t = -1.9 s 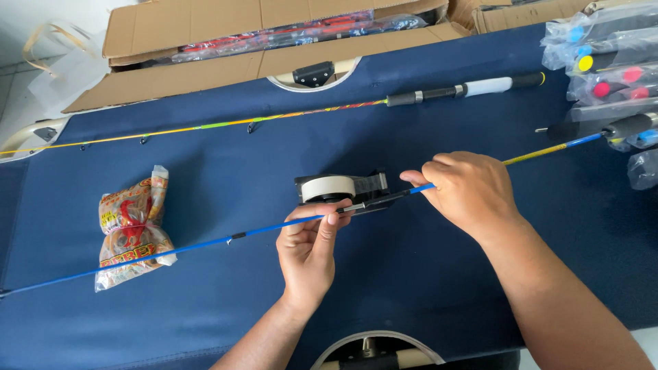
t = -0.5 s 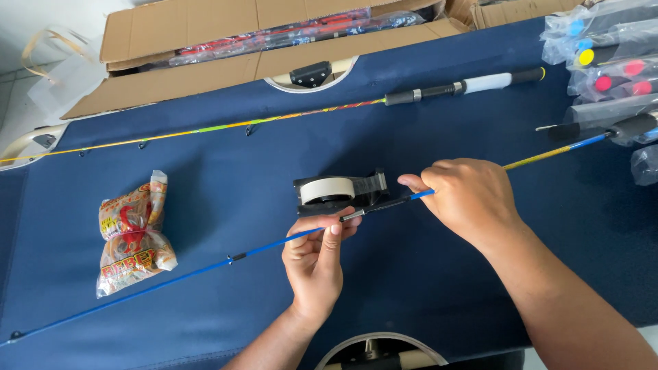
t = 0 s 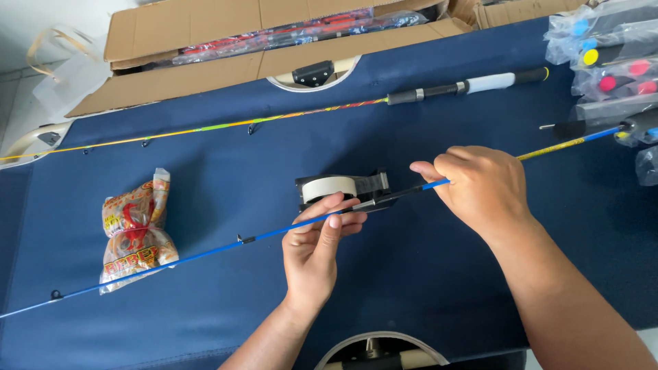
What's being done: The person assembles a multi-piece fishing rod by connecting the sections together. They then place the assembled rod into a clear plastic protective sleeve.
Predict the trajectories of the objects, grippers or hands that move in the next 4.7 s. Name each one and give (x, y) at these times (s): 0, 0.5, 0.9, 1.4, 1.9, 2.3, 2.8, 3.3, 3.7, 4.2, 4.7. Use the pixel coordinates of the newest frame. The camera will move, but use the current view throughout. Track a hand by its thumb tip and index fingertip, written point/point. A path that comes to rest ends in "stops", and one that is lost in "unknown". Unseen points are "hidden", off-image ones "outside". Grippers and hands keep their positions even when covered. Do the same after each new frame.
blue and gold fishing rod: (407, 191) (403, 197) (406, 191) (415, 177) (416, 174) (419, 179) (414, 183) (410, 186) (410, 192) (410, 204) (405, 200)
left hand: (336, 218)/(341, 196) (335, 217)/(339, 206) (336, 211)/(339, 194) (318, 205)/(318, 189) (248, 209)/(278, 190) (260, 198)/(289, 211) (254, 198)/(270, 224) (257, 189)/(287, 214) (261, 191)/(294, 212) (259, 199)/(293, 229) (248, 196)/(281, 225)
right hand: (416, 163)/(459, 189) (408, 165)/(451, 193) (411, 162)/(452, 187) (428, 146)/(469, 179) (430, 153)/(470, 179) (434, 158)/(478, 183) (410, 193)/(465, 188) (397, 190)/(447, 195) (401, 197)/(452, 197) (407, 210)/(467, 210) (387, 212)/(456, 212)

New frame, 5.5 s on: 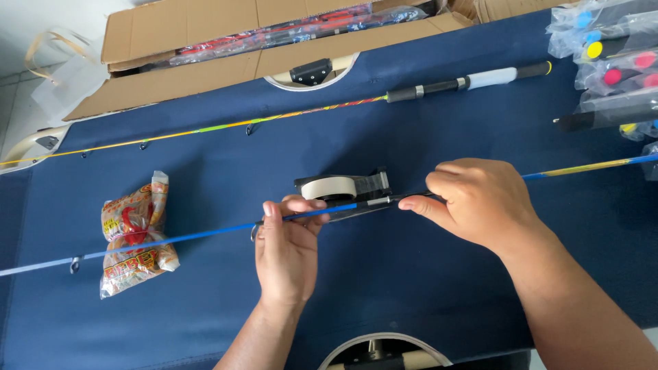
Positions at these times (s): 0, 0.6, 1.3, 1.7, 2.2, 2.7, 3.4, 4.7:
blue and gold fishing rod: (409, 195) (403, 191) (383, 204) (381, 205) (376, 211) (373, 213) (368, 219) (364, 213)
left hand: (265, 207)/(305, 207) (260, 201)/(298, 183) (206, 206)/(243, 232) (214, 200)/(244, 227) (218, 207)/(251, 236) (222, 209)/(256, 239) (241, 210)/(275, 239) (233, 211)/(269, 225)
right hand: (402, 198)/(455, 207) (421, 195)/(465, 202) (393, 204)/(445, 214) (390, 203)/(443, 215) (383, 212)/(437, 224) (383, 214)/(435, 225) (377, 221)/(427, 229) (411, 219)/(424, 209)

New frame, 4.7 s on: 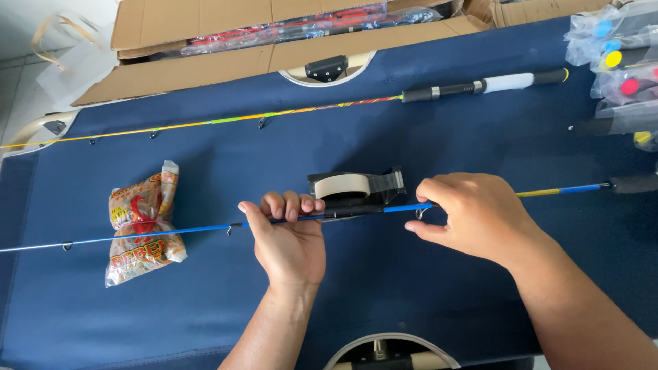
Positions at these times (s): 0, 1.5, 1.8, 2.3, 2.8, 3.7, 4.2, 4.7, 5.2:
blue and gold fishing rod: (370, 211) (319, 187) (260, 186) (188, 175) (159, 142) (200, 128) (210, 129) (210, 129) (189, 130)
left hand: (239, 204)/(274, 218) (253, 187)/(279, 174) (195, 187)/(234, 160) (307, 198)/(327, 179) (230, 180)/(240, 155) (241, 175)/(240, 151) (245, 174)/(245, 153) (245, 173)/(245, 152) (238, 173)/(232, 151)
right hand: (416, 218)/(430, 208) (429, 190)/(434, 179) (432, 195)/(446, 197) (407, 210)/(395, 207) (401, 274)/(399, 262) (370, 305)/(361, 272) (359, 303)/(339, 258) (361, 300)/(339, 256) (370, 283)/(348, 239)

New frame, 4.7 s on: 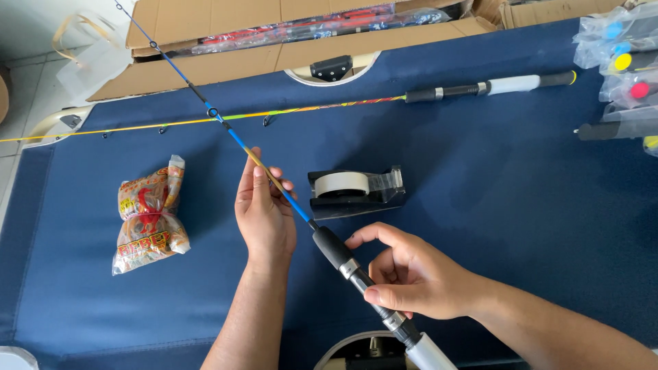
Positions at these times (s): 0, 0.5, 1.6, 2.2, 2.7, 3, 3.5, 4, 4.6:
blue and gold fishing rod: (226, 125) (206, 126) (183, 124) (145, 150) (196, 178) (205, 185) (198, 183) (143, 210) (148, 204)
left hand: (257, 169)/(258, 149) (250, 168)/(246, 147) (242, 176)/(235, 149) (228, 182)/(217, 160) (270, 177)/(267, 172) (277, 176)/(273, 174) (270, 175)/(269, 173) (326, 187)/(316, 167) (324, 185)/(322, 184)
right hand: (365, 296)/(344, 253) (374, 280)/(354, 237) (399, 313)/(360, 260) (420, 246)/(400, 221) (464, 168)/(456, 149) (463, 156)/(461, 133) (464, 154)/(463, 139) (433, 175)/(442, 166) (435, 180)/(428, 166)

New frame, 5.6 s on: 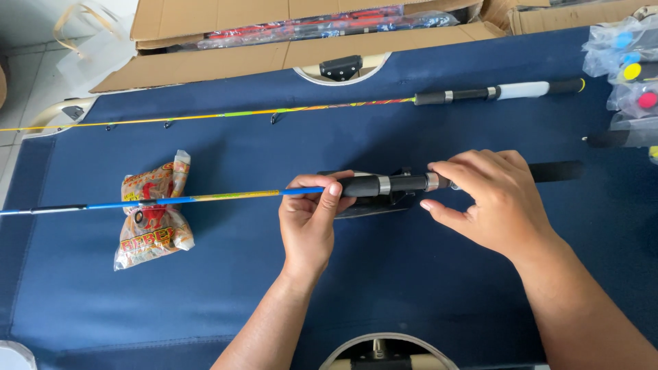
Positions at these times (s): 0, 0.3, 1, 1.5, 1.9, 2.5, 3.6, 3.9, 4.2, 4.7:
right hand: (426, 200)/(435, 171) (426, 197)/(440, 174) (422, 204)/(428, 162) (426, 202)/(443, 172) (426, 205)/(444, 170) (426, 202)/(427, 169) (425, 203)/(437, 176) (423, 208)/(423, 161) (427, 207)/(449, 188) (426, 202)/(431, 156)

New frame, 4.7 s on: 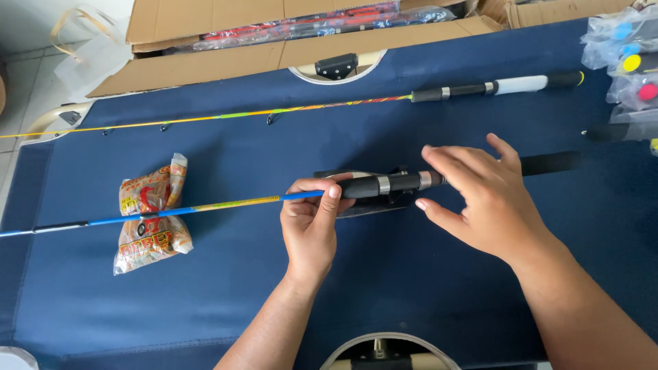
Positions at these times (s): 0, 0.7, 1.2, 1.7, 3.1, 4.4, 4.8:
blue and gold fishing rod: (150, 215) (145, 225) (145, 211) (147, 215) (140, 221) stops
right hand: (422, 201)/(427, 155) (424, 205)/(431, 154) (423, 201)/(431, 178) (427, 192)/(436, 174) (427, 196)/(441, 179) (430, 194)/(444, 177) (432, 193)/(461, 186)

